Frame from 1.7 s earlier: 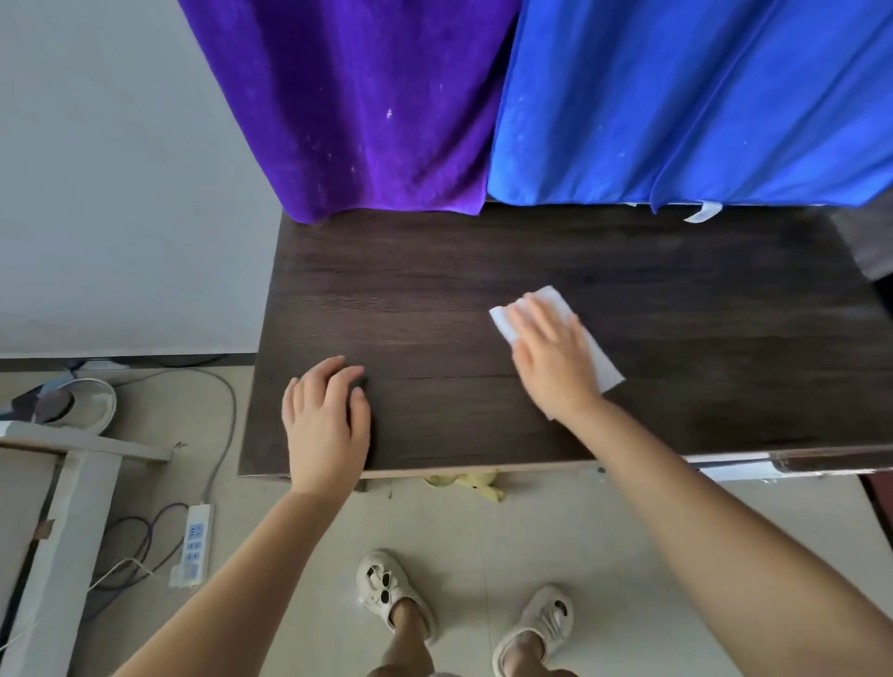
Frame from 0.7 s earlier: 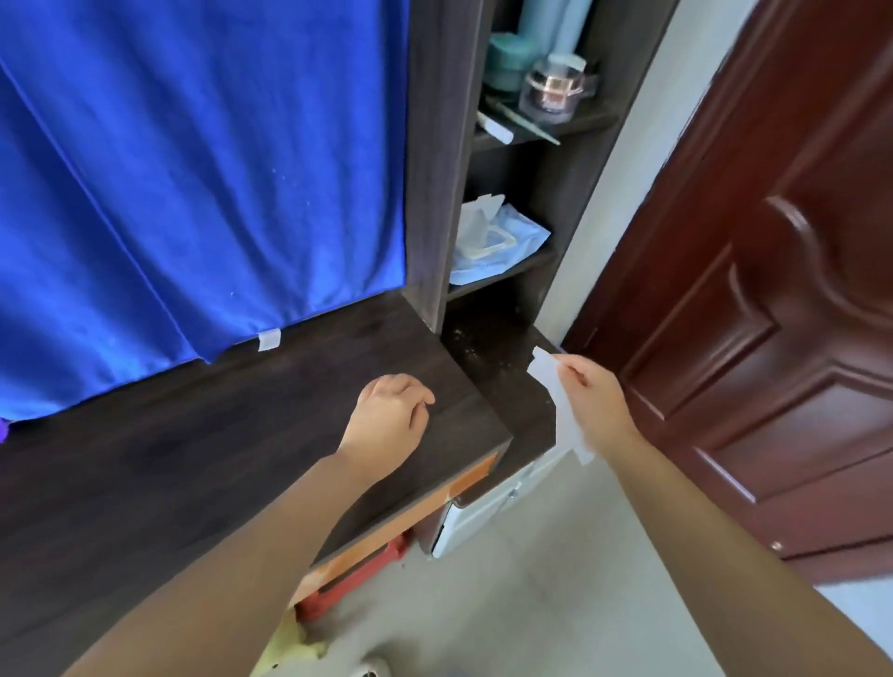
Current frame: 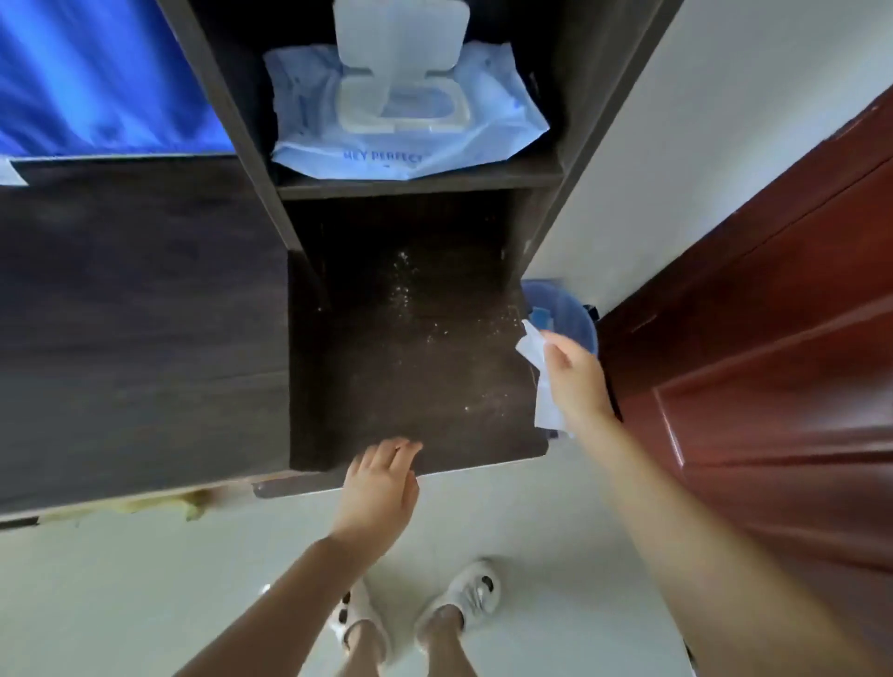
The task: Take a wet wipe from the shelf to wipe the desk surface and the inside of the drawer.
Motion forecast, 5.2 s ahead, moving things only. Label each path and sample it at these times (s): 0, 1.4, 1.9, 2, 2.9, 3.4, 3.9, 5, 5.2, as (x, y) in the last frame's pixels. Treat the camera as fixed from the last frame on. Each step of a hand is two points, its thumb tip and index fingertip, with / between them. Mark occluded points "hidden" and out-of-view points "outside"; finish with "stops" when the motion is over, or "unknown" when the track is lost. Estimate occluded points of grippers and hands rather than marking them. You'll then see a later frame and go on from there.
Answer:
white wet wipe: (541, 374) (430, 332) (439, 288) (383, 321) (461, 244) (445, 345) (365, 378) (273, 506) (348, 491)
left hand: (407, 475)/(417, 458) (396, 492)/(405, 460) (385, 433)/(373, 400) (380, 424)/(363, 391) (381, 420)/(364, 396) (382, 423)/(367, 400) (330, 517)/(320, 490) (253, 552)/(242, 501) (258, 565)/(252, 516)
right hand: (553, 340)/(537, 333) (415, 342)/(405, 309) (422, 287)/(423, 255) (369, 338)/(351, 305) (457, 257)/(465, 225) (433, 366)/(416, 336) (348, 401)/(325, 370) (271, 512)/(242, 504) (365, 496)/(317, 489)

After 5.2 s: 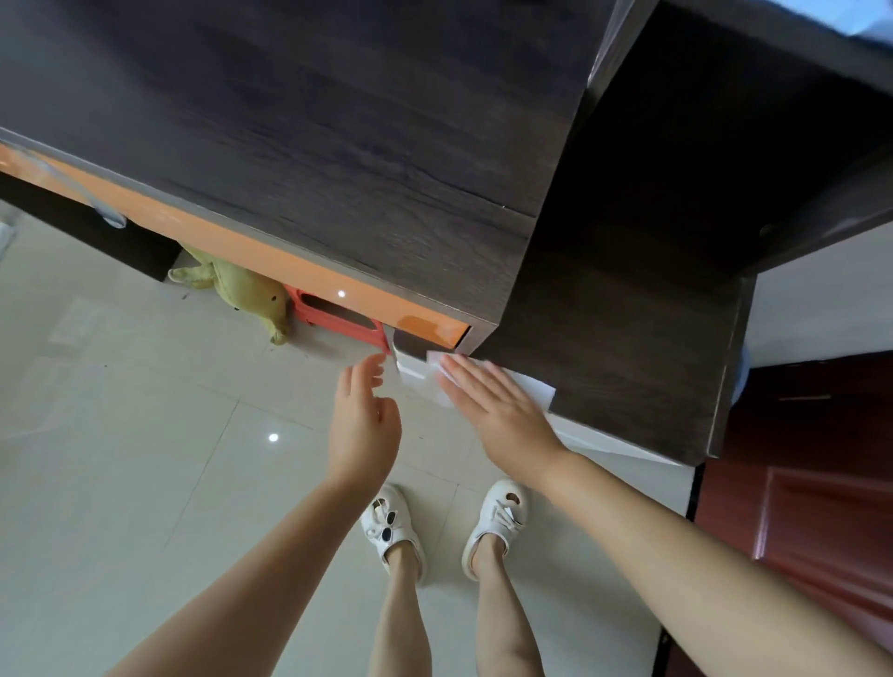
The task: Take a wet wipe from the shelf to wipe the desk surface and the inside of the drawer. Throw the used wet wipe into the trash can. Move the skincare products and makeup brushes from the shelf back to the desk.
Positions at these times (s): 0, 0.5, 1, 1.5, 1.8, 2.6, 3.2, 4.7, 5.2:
white wet wipe: (486, 387) (586, 310) (727, 303) (728, 421) outside (756, 363) (689, 387) (689, 387) hidden
left hand: (371, 405)/(383, 358) (512, 383)/(522, 359) (572, 380)/(565, 365) (589, 388)/(592, 370) (736, 415)/(747, 398) (686, 435)/(688, 413) (690, 408)/(687, 393) unknown
right hand: (493, 401)/(447, 368) (548, 318)/(560, 272) (708, 316)/(700, 276) (745, 441)/(720, 401) outside (770, 373)/(757, 362) (746, 368)/(740, 355) unknown

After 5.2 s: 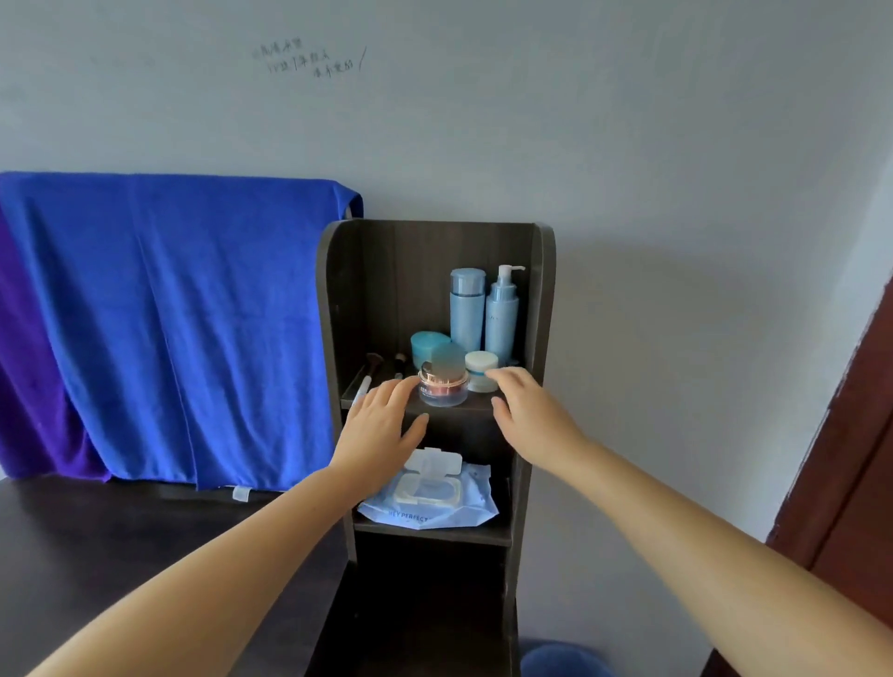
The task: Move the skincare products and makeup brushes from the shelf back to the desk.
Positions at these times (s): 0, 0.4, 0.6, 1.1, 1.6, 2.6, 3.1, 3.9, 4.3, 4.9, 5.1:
jar with rose-gold lid: (444, 382) (443, 378) (448, 377) (405, 348) (249, 476) (307, 515) stops
small white cream jar: (481, 370) (475, 362) (475, 362) (468, 349) (317, 484) (336, 512) stops
teal cream jar: (430, 348) (430, 348) (430, 348) (430, 348) (430, 348) (430, 348) (430, 348) (436, 350) (411, 343) (232, 444) (241, 512)
small glass bottle with dark cap: (511, 375) (511, 375) (511, 375) (511, 375) (511, 375) (511, 375) (511, 375) (501, 376) (491, 379) (303, 441) (302, 527)
left hand: (424, 410)/(417, 369) (452, 383)/(425, 367) (461, 385)/(431, 367) (428, 367)/(399, 329) (274, 495)/(248, 463) (305, 529)/(298, 494) (296, 436)/(305, 423) (448, 359)/(432, 330) (427, 359)/(410, 314) (249, 465)/(243, 421) (255, 534)/(250, 488)
right hand: (493, 393)/(486, 367) (468, 363)/(477, 353) (468, 355)/(479, 349) (459, 352)/(474, 330) (311, 498)/(318, 466) (319, 513)/(346, 499) (330, 471)/(333, 475) (500, 380)/(505, 369) (483, 376)/(496, 357) (304, 436)/(301, 424) (303, 521)/(302, 509)

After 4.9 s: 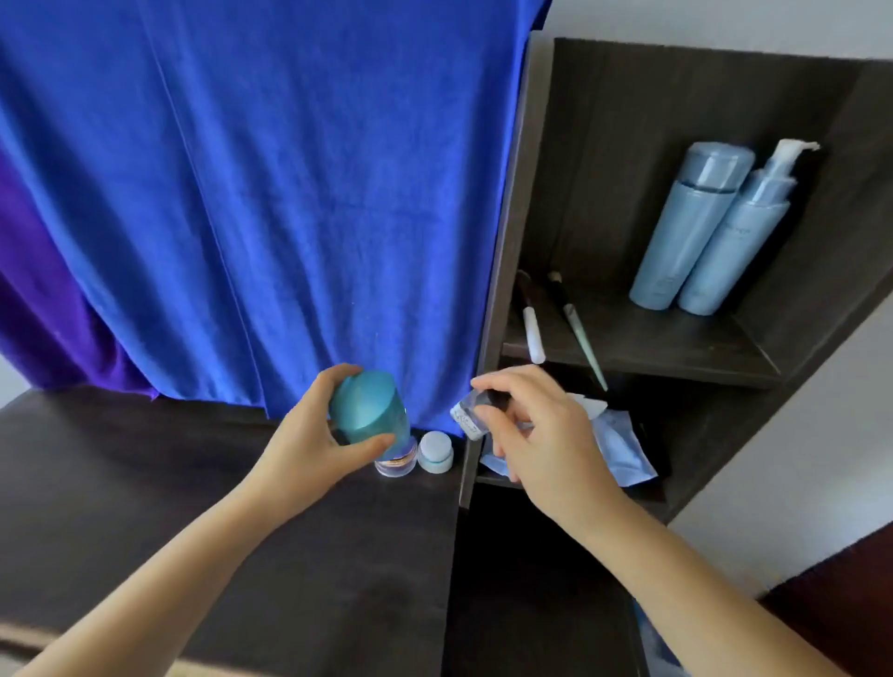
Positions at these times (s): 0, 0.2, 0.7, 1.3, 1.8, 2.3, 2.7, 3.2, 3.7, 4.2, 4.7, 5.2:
teal cream jar: (370, 412) (358, 475) (382, 483) hidden hidden (397, 479) stops
small glass bottle with dark cap: (476, 413) (429, 491) (424, 496) (432, 494) stops
white-handled makeup brush: (530, 321) (530, 321) (530, 321) (530, 321) (524, 300) (447, 346) (286, 440) (320, 455) (313, 429) (304, 443) hidden hidden
green-handled makeup brush: (576, 328) (576, 328) (576, 328) (576, 328) (587, 327) (562, 367) (333, 467) (356, 474) (350, 456) (350, 456) hidden hidden
light blue capped bottle: (688, 226) (688, 226) (688, 226) (688, 226) (688, 226) (688, 226) (688, 226) (688, 226) (688, 226) (688, 226) (695, 215) (665, 230)
left hand: (397, 443)/(373, 374) (379, 503)/(361, 442) (392, 509)/(376, 451) (450, 401)/(456, 384) (522, 330)/(508, 307) (437, 409)/(425, 403) (279, 464)/(276, 479) (324, 476)/(317, 477) (334, 463)/(316, 467) (609, 342)/(620, 320) (701, 255)/(663, 213) (679, 264)/(647, 216)
right hand: (476, 405)/(469, 387) (430, 483)/(425, 467) (423, 493)/(428, 477) (509, 420)/(496, 402) (578, 318)/(596, 330) (556, 393)/(562, 398) (332, 465)/(334, 476) (355, 467)/(368, 468) (350, 443)/(370, 450) (675, 324)/(663, 334) (713, 253)/(772, 218) (714, 265)/(762, 235)

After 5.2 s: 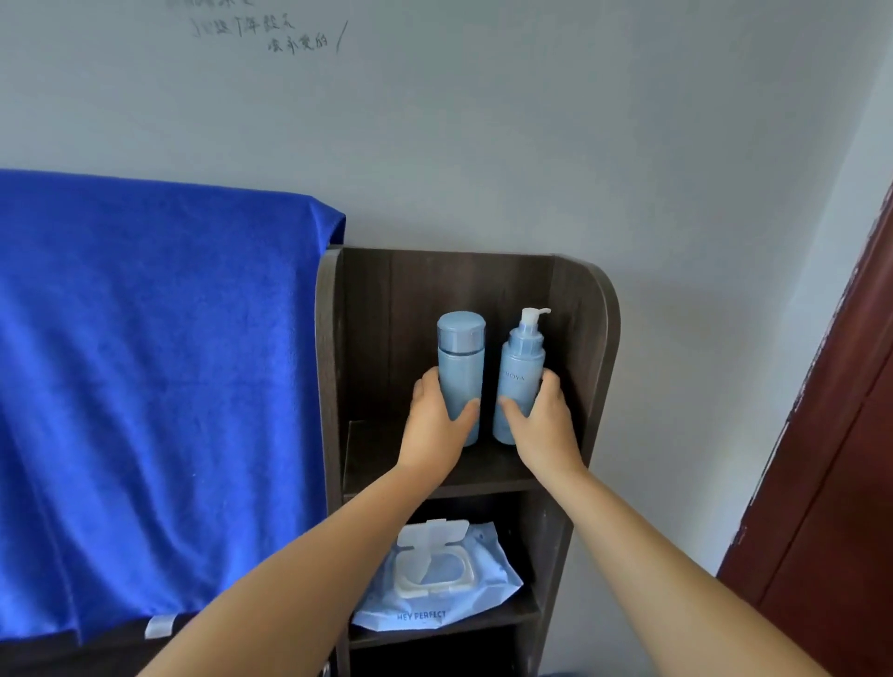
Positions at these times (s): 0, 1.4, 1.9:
light blue capped bottle: (460, 374) (42, 663) (121, 623)
light blue pump bottle: (520, 380) (142, 653) (186, 620)
left hand: (476, 399)/(447, 364) outside/(26, 660) (102, 664)/(107, 616)
right hand: (501, 395)/(528, 368) outside/(135, 647) (131, 658)/(182, 611)

